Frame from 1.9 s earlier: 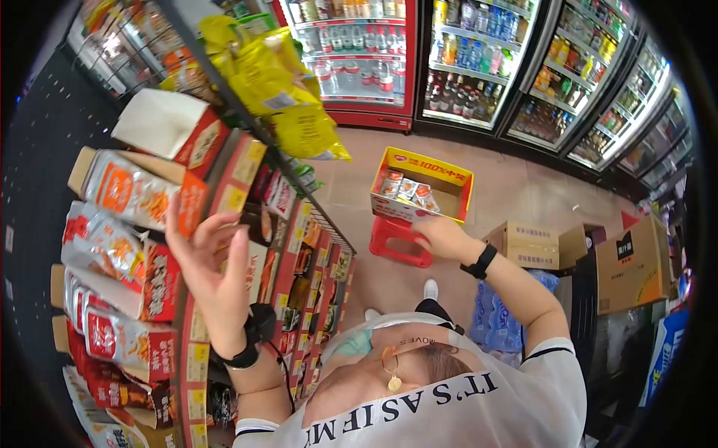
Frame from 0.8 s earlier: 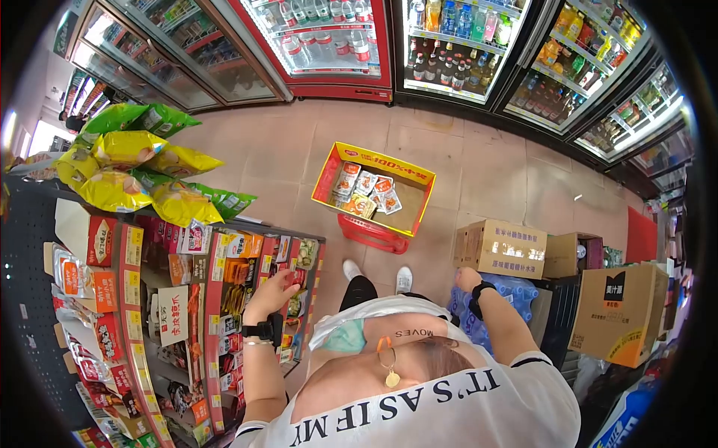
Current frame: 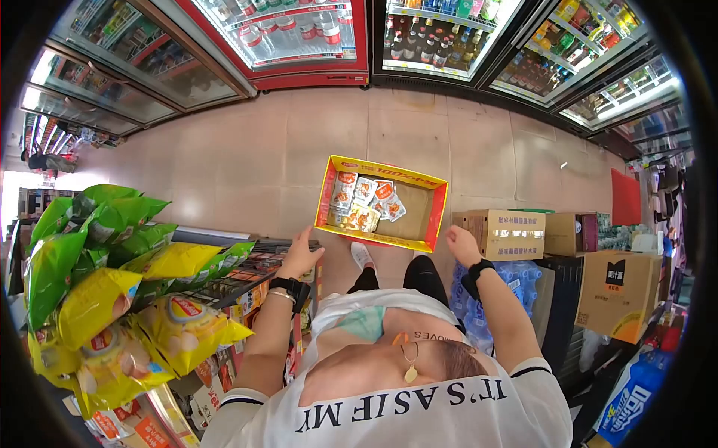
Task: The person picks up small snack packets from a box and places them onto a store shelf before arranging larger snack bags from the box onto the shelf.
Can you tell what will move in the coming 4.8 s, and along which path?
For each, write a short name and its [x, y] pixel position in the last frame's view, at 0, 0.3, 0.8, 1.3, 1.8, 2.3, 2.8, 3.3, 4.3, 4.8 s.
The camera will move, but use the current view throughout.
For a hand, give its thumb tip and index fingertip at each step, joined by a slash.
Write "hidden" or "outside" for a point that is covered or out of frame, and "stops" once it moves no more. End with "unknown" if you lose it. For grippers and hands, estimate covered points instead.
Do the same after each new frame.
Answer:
orange and white snack packets: [393, 209] [393, 209] [393, 209] [393, 209] [389, 218] [373, 207] [356, 228] stops
left hand: [321, 251]/[309, 226] [338, 246]/[321, 222] [374, 244]/[355, 225] [374, 241]/[355, 225] [373, 240]/[356, 227] [359, 209]/[359, 204] [356, 221]/[361, 219] [351, 219]/[356, 212] stops
right hand: [449, 237]/[449, 235] [430, 216]/[429, 215] [392, 201]/[386, 181] [387, 205]/[386, 184] [388, 212]/[386, 202] [373, 203]/[371, 198] [356, 196]/[358, 200] [372, 192]/[374, 192] [384, 203]/[383, 205] [385, 208]/[384, 210]

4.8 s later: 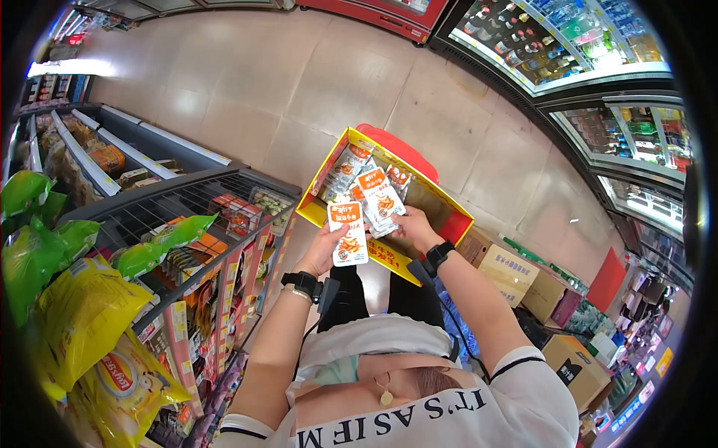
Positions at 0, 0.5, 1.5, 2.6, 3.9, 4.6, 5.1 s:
orange and white snack packets: [348, 233] [304, 258] [293, 429] outside outside outside outside
orange and white snack packet: [380, 197] [359, 194] [337, 340] [315, 407] [242, 408] [252, 408] [252, 425]
left hand: [348, 224]/[356, 215] [327, 219]/[335, 201] [334, 363]/[351, 328] [301, 412]/[310, 387] [243, 420]/[228, 393] [278, 420]/[259, 392] [276, 436]/[273, 412]
right hand: [392, 213]/[390, 214] [374, 235]/[367, 228] [367, 350]/[374, 320] [325, 406]/[329, 379] [247, 404]/[245, 388] [251, 404]/[254, 399] [251, 422]/[258, 422]

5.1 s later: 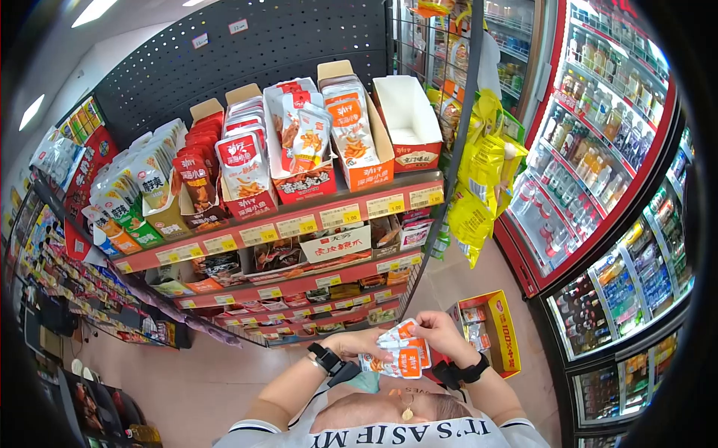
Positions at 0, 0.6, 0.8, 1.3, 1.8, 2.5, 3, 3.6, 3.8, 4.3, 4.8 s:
orange and white snack packets: [393, 362] [378, 342] [366, 335] [342, 322] [327, 309] [331, 263] [332, 229] [370, 105] [365, 132] stops
orange and white snack packet: [398, 334] [399, 279] [419, 193] [361, 116] [354, 135] [331, 126] [331, 126] hidden hidden hidden hidden
left hand: [392, 360]/[405, 346] [367, 341]/[379, 336] [357, 333]/[370, 329] [327, 319]/[339, 315] [307, 303]/[320, 303] [308, 265]/[318, 255] [318, 234]/[312, 230] [324, 229]/[324, 208] [325, 230]/[325, 210] [329, 231]/[329, 219] [333, 227]/[332, 219]
right hand: [409, 329]/[414, 332] [434, 273]/[431, 272] [466, 184]/[463, 180] [359, 81]/[365, 78] [338, 109]/[337, 102] [324, 180]/[349, 193] [327, 230]/[337, 209] [382, 95]/[382, 67] [368, 123]/[353, 98] [357, 126]/[355, 98] [404, 154]/[409, 141]

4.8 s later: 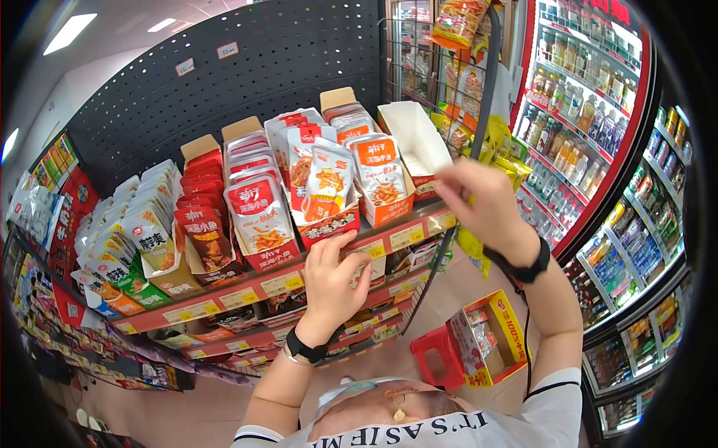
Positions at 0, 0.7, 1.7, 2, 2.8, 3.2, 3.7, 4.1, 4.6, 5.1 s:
left hand: [365, 267]/[365, 261] [431, 290]/[436, 280] [450, 324]/[452, 316] [448, 327]/[450, 319] [456, 358]/[456, 355] [454, 359]/[453, 356] [460, 357]/[460, 354] [462, 358]/[463, 354] [463, 361]/[464, 358] [459, 366]/[460, 362]
right hand: [440, 192]/[444, 179] [488, 380]/[491, 378] [491, 385]/[492, 385] [503, 360]/[503, 360] [481, 327]/[479, 331] [472, 319]/[467, 326] [477, 323]/[476, 325] [486, 345]/[486, 344] [486, 340]/[486, 340] [481, 327]/[480, 327]

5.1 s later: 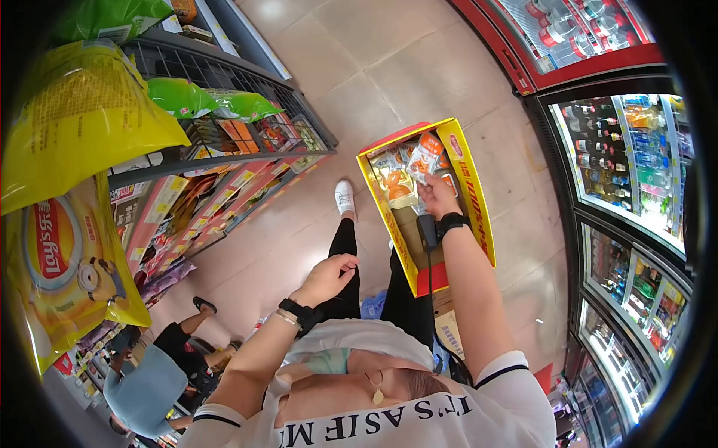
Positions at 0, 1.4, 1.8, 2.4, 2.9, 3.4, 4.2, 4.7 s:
orange and silver snack packets: [425, 158] [366, 250] [347, 253] [354, 248] [370, 280] [270, 256] [248, 352] [194, 343]
orange and silver snack packet: [442, 191] [442, 191] [438, 191] [442, 209] [392, 297] [340, 271] [270, 347] [195, 347]
left hand: [351, 272]/[357, 263] [368, 268]/[364, 256] [347, 266]/[341, 258] [350, 258]/[350, 245] [350, 305]/[359, 286] [254, 309]/[267, 270] [250, 386]/[265, 365] [191, 375]/[202, 354]
right hand: [425, 174]/[425, 171] [427, 210]/[431, 206] [433, 193]/[436, 198] [445, 217]/[453, 219] [393, 286]/[385, 273] [337, 298]/[347, 260] [282, 356]/[286, 351] [216, 352]/[217, 339]

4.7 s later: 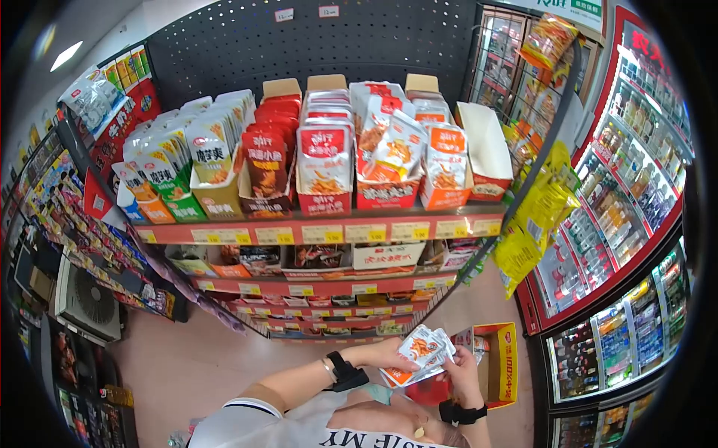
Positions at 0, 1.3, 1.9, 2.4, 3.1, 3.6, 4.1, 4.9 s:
orange and silver snack packets: [415, 354] [380, 294] [406, 263] [394, 255] [405, 264] [437, 264] [472, 143] [453, 154]
orange and silver snack packet: [438, 348] [469, 154] [472, 149] [472, 149] hidden hidden hidden hidden
orange and silver snack packet: hidden [412, 277] [435, 236] [495, 153] [460, 156] [460, 156] hidden hidden
left hand: [417, 368]/[417, 363] [395, 310]/[399, 288] [425, 278]/[426, 257] [414, 272]/[414, 252] [420, 285]/[420, 260] [442, 280]/[442, 259] [426, 270]/[428, 260] [458, 236]/[463, 187]
right hand: [443, 358]/[445, 352] [483, 153]/[482, 143] [488, 157]/[491, 139] [509, 152]/[507, 143] [487, 142]/[502, 116] [450, 262]/[454, 242] [481, 136]/[485, 122] [456, 139]/[460, 123]

